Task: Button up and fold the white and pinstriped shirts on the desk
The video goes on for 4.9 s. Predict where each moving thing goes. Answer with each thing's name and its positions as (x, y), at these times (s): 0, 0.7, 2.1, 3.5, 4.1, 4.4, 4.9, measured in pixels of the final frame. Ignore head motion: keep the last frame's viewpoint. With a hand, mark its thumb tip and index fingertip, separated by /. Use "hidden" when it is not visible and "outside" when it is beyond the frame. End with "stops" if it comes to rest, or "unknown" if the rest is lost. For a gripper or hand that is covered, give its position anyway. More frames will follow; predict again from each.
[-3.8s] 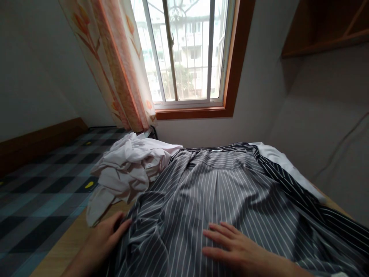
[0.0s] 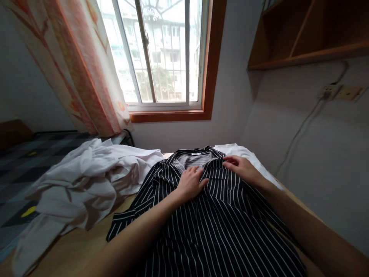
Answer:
black pinstriped shirt: (208, 219) (201, 207) (202, 207) (198, 208) stops
left hand: (206, 178)/(202, 169) (166, 152)/(164, 152) (194, 165)/(194, 159) (178, 161)/(179, 158) (172, 149)/(170, 150) (187, 163)/(186, 161) (186, 152)/(187, 153)
right hand: (223, 164)/(222, 161) (222, 149)/(224, 152) (205, 158)/(204, 154) (205, 154)/(205, 152) (207, 146)/(207, 146) (195, 161)/(198, 156) (197, 157)/(202, 161)

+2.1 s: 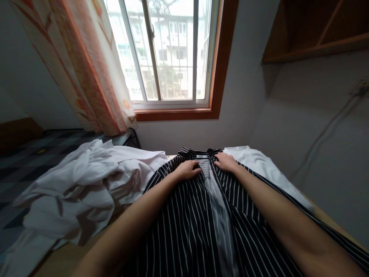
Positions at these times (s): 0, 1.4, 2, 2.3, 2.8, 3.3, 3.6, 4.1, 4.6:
black pinstriped shirt: (210, 219) (206, 220) (205, 220) (205, 220) (207, 222) (206, 223) (205, 224) (205, 222) (205, 221)
left hand: (202, 170)/(202, 163) (183, 164)/(185, 161) (178, 151)/(176, 152) (194, 167)/(192, 165) (193, 155)/(194, 156) (193, 169)/(190, 165) (201, 177)/(194, 165) (208, 171)/(200, 171) (213, 170)/(201, 170)
right hand: (214, 162)/(213, 157) (213, 157)/(213, 154) (216, 149)/(216, 149) (203, 166)/(206, 160) (205, 162)/(211, 166) (208, 171)/(208, 169) (200, 164)/(200, 163) (218, 157)/(217, 148) (204, 164)/(203, 159)

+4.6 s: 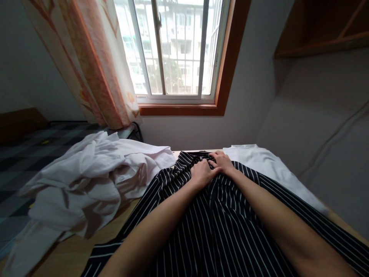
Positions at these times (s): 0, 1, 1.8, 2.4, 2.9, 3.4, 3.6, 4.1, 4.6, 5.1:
left hand: (221, 167)/(207, 166) (193, 157)/(195, 153) (199, 158)/(199, 159) (201, 158)/(201, 158) (202, 156)/(202, 155) (203, 156)/(202, 156) stops
right hand: (211, 160)/(209, 155) (203, 158)/(207, 158) (208, 159)/(205, 158) (207, 155)/(205, 158) (208, 153)/(207, 157) (208, 153)/(207, 155) (206, 153)/(206, 156) (206, 155)/(204, 157) (204, 157)/(204, 157) (201, 161)/(202, 157)

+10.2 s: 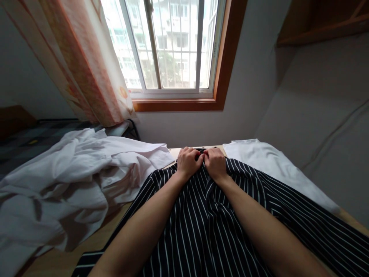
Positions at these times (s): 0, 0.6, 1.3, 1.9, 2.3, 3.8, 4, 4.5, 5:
black pinstriped shirt: (208, 215) (207, 215) (208, 215) (208, 215) (206, 215) (220, 261) (222, 275) (216, 263) (212, 256)
left hand: (202, 154)/(200, 156) (197, 152)/(200, 152) (191, 155)/(189, 148) (184, 147)/(185, 142) unknown
right hand: (206, 153)/(203, 154) (204, 153)/(203, 154) (214, 158)/(212, 151) (215, 152)/(214, 145) (213, 147)/(214, 152) (249, 253)/(254, 260) outside (229, 198)/(225, 180) (228, 196)/(230, 185)

